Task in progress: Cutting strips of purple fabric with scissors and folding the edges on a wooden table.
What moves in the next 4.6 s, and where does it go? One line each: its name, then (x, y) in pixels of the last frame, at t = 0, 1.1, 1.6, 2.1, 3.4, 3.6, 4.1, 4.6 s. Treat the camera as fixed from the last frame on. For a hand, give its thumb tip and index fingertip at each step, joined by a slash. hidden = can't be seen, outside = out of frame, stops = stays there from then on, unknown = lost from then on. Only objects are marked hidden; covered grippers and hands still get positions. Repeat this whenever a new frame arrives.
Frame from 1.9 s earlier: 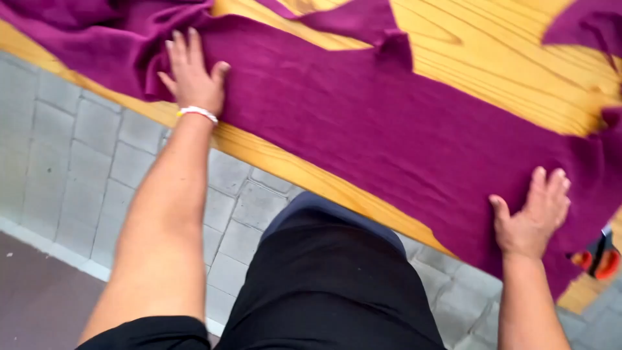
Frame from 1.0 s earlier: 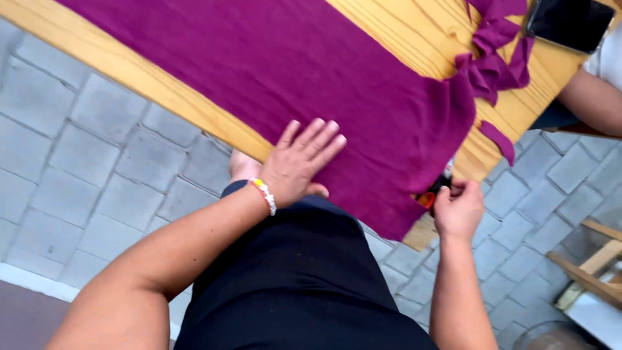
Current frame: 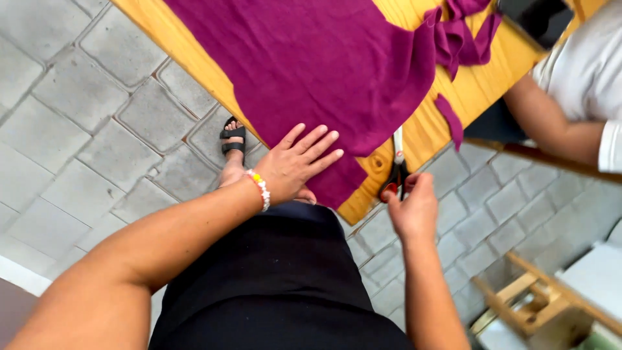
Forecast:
black and red scissors: (398, 163) (396, 229) (383, 234) (368, 227) (357, 222) stops
large purple fabric piece: (311, 73) (332, 61) (336, 62) (338, 60) (342, 60) stops
left hand: (319, 208)/(342, 152) (330, 187)/(321, 202) (343, 183)/(338, 186) (341, 190)/(339, 190) (334, 189)/(333, 188) stops
right hand: (387, 194)/(409, 182) (410, 244)/(407, 239) (401, 240)/(390, 238) (381, 234)/(375, 233) (370, 234)/(366, 230) stops

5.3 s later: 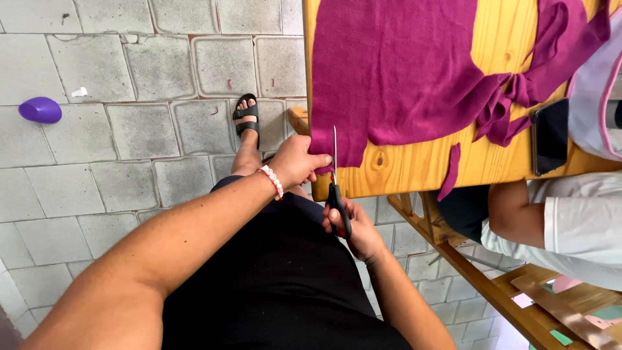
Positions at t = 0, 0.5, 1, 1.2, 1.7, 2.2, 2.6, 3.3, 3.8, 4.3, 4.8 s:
black and red scissors: (334, 183) (336, 181) (336, 172) (335, 174) (337, 163) (338, 152) (337, 142) (337, 130) (339, 119) (339, 106) (340, 92)
large purple fabric piece: (394, 73) (393, 69) (394, 66) (393, 65) (394, 63) (393, 60) (394, 56) (398, 48) (402, 43) (403, 39) (404, 36)
left hand: (328, 159)/(325, 162) (327, 153)/(323, 160) (326, 157)/(326, 156) (325, 160)/(324, 159) (325, 166)/(324, 162) (322, 169)/(322, 166) (321, 170)/(319, 169) (323, 170)/(315, 170) (321, 169)/(317, 169) (323, 168)/(314, 170) (323, 170)/(313, 171)
right hand: (325, 209)/(324, 214) (324, 208)/(328, 214) (324, 197)/(327, 206) (323, 198)/(328, 207) (322, 186)/(330, 198) (323, 173)/(329, 188) (324, 163)/(327, 177) (324, 150)/(329, 166) (326, 139)/(329, 156) (326, 126)/(331, 144) (325, 110)/(329, 132)

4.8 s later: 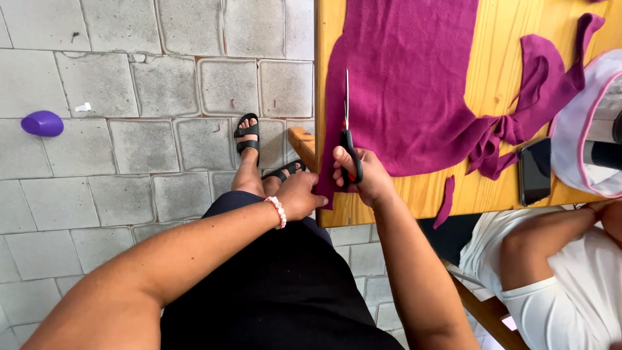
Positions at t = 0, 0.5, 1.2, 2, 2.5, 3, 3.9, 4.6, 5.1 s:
black and red scissors: (346, 129) (347, 117) (348, 108) (350, 85) (352, 73) (352, 63) (379, 55) (488, 194) (474, 159)
large purple fabric piece: (407, 88) (407, 85) (409, 81) (409, 78) (410, 77) (411, 75) (407, 97) (407, 97) (414, 95)
purple fabric strip: (332, 126) (333, 127) (332, 126) (332, 127) (332, 129) (331, 129) (331, 144) (460, 222) (432, 194)
left hand: (327, 198)/(318, 199) (328, 197)/(317, 199) (327, 199)/(317, 199) (326, 199)/(318, 199) (325, 201)/(318, 199) (323, 201)/(316, 199) (318, 216)/(314, 210) (443, 228)/(444, 221) (357, 153)/(354, 154)
right hand: (333, 146)/(335, 164) (335, 132)/(336, 154) (336, 124)/(338, 147) (340, 97)/(339, 124) (341, 84)/(340, 113) (342, 73)/(342, 104) (367, 79)/(357, 101) (460, 204)/(463, 216) (449, 174)/(474, 185)

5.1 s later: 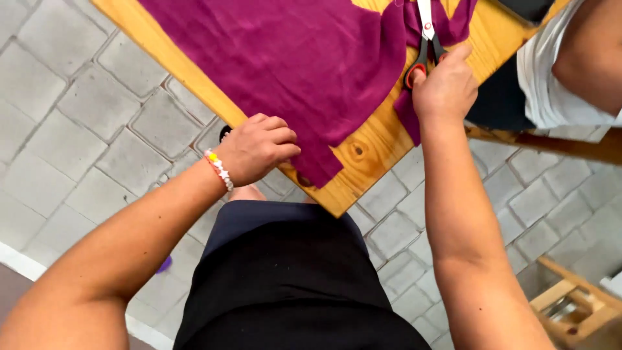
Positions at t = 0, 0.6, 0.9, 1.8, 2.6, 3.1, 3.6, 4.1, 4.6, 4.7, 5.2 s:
black and red scissors: (428, 35) (406, 79) stops
large purple fabric piece: (292, 63) (246, 19) (261, 17) (262, 12) (264, 14) (265, 10) (263, 7) (255, 8) (247, 3) outside outside
left hand: (296, 151)/(296, 152) (289, 145)/(285, 142) (304, 129)/(300, 129) (299, 137)/(304, 126) (303, 135)/(305, 125) (297, 144)/(308, 129) (267, 157)/(316, 113) (262, 165)/(315, 117) (270, 164)/(315, 128) (285, 150)/(308, 133) (309, 140)/(300, 132)
right hand: (418, 71)/(451, 59) (311, 176)/(325, 165) (314, 174)/(331, 162) (324, 173)/(331, 178) (335, 169)/(335, 179) (333, 175)/(339, 174) (325, 173)/(334, 168) (325, 171)/(336, 166) (323, 167)/(332, 173) (315, 164)/(326, 166) (294, 158)/(305, 153)

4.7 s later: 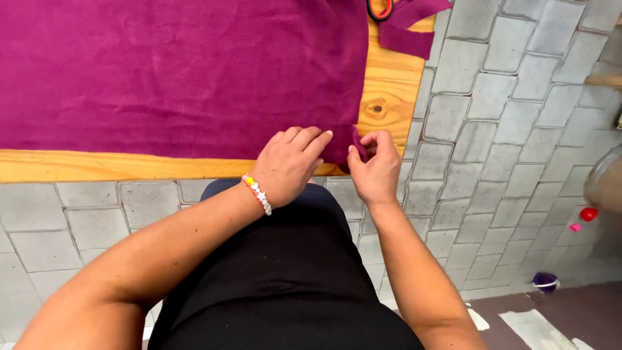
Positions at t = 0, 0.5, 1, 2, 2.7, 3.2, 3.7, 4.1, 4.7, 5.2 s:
large purple fabric piece: (194, 76) (190, 75) (200, 85) (216, 94) (207, 83) (199, 74) (198, 72) (201, 74) (204, 77) (205, 72)
left hand: (322, 161)/(330, 134) (335, 137)/(320, 133) (318, 140)/(311, 135) (343, 159)/(346, 152) (323, 145)/(330, 130) (319, 127)/(316, 123) (320, 130)/(316, 123) (330, 155)/(328, 137) (328, 197)/(348, 134) (340, 197)/(359, 135)
right hand: (352, 148)/(364, 144) (333, 159)/(339, 149) (343, 146)/(344, 134) (368, 151)/(381, 139) (367, 140)/(367, 137) (366, 137)/(373, 133) (370, 137)/(378, 135) (377, 147)/(378, 145) (369, 159)/(367, 148) (414, 64)/(410, 63)

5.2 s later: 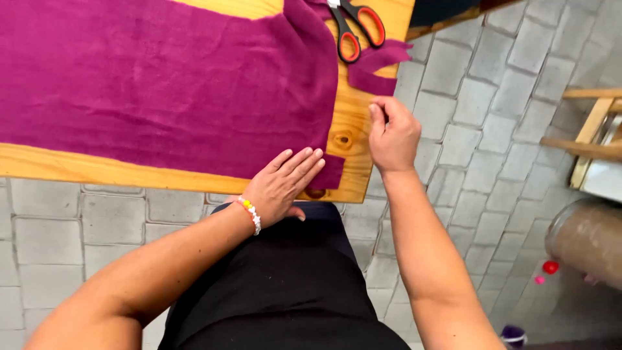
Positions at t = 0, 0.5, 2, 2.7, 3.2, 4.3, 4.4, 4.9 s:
black and red scissors: (345, 15) (332, 1) (367, 146) (381, 155) (379, 159) (349, 154) (347, 153) (346, 149)
large purple fabric piece: (180, 87) (249, 112) (275, 98) (276, 105) stops
left hand: (302, 222)/(323, 162) (344, 191)/(332, 169) (279, 164)/(276, 168) (357, 188)/(307, 144) (347, 185)/(294, 141) (353, 191)/(304, 152) stops
right hand: (373, 104)/(370, 103) (340, 34)/(365, 18) (396, 161)/(391, 152) (409, 173)/(406, 160) (406, 174)/(411, 163) (372, 171)/(381, 160) (371, 170)/(380, 159) (368, 166)/(380, 155)

